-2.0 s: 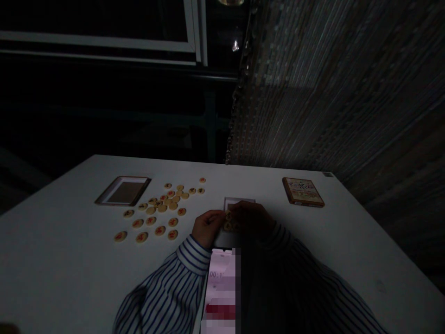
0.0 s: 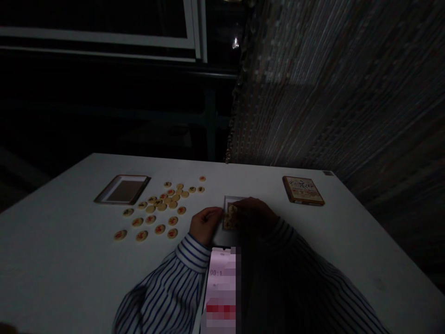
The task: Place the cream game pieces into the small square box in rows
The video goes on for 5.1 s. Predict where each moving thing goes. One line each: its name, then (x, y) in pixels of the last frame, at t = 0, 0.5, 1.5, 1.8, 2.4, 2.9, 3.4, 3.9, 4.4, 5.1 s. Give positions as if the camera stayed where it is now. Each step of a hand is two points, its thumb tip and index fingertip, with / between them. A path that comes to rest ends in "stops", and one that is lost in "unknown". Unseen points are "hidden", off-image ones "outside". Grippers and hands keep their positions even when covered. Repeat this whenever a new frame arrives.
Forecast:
right hand: (234, 215)/(233, 212) (238, 219)/(238, 213) (237, 218)/(240, 218) (237, 220)/(239, 218) stops

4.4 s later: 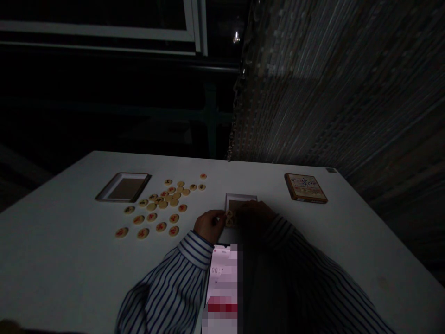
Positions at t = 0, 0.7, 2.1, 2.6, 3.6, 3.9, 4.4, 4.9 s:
right hand: (239, 218)/(238, 216) (239, 218)/(237, 216) (240, 219)/(239, 216) (239, 221)/(238, 216) (240, 219)/(239, 216) (240, 219)/(238, 216) (239, 221)/(239, 215) (240, 212)/(237, 205)

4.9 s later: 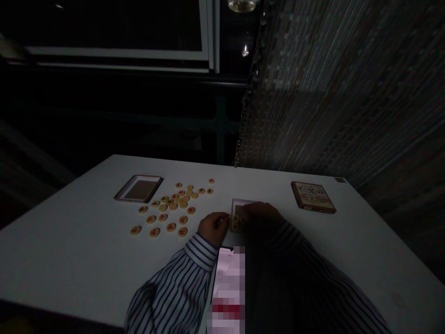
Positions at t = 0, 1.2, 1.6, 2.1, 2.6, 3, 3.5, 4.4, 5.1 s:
round cream game piece: (156, 203) (156, 203) (156, 203) (160, 203) (164, 203) (167, 203) (168, 201) (168, 192) (183, 193)
left hand: (226, 220)/(228, 216) (170, 242)/(175, 234) (139, 236)/(141, 230) (135, 219)/(135, 210) (151, 210)/(152, 199) (155, 208)/(156, 200) (154, 206)/(156, 199) (151, 199)/(154, 190) (169, 202)/(173, 191)
right hand: (246, 217)/(243, 210) (230, 212)/(226, 209) (212, 206)/(209, 202) (176, 203)/(175, 203) (165, 199)/(166, 200) (166, 199)/(166, 201) (166, 199)/(167, 200) (173, 194)/(172, 193) (192, 193)/(190, 192)

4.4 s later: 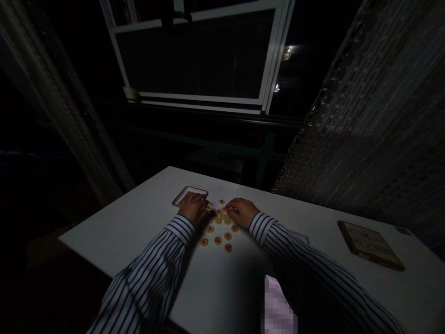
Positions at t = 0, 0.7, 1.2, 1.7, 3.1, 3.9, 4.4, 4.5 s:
round cream game piece: (209, 207) (228, 213) (245, 219) (257, 228) (281, 237) (284, 240) stops
left hand: (208, 211)/(209, 203) (227, 217)/(229, 207) (244, 225)/(246, 214) (256, 233)/(258, 223) (282, 242)/(281, 232) (283, 247)/(282, 236) (283, 242)/(280, 240) (282, 241)/(280, 240)
right hand: (229, 210)/(225, 209) (250, 214)/(246, 211) (272, 219)/(266, 216) (285, 229)/(277, 224) (294, 239)/(287, 237) (288, 241)/(283, 238) (287, 243)/(279, 241) (288, 242)/(280, 241)

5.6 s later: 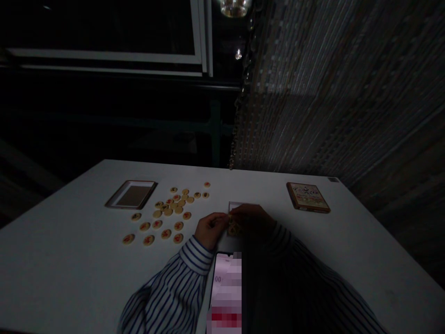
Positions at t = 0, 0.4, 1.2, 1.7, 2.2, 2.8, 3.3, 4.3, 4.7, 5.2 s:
round cream game piece: (230, 217) (231, 218) (229, 216) (230, 214) (241, 206) (247, 214) (246, 219) stops
right hand: (234, 217)/(229, 216) (235, 215)/(231, 212) (232, 218)/(228, 213) (232, 220)/(229, 213) (243, 211)/(241, 205) (251, 217)/(249, 212) (250, 222)/(252, 219) (248, 228)/(252, 224) stops

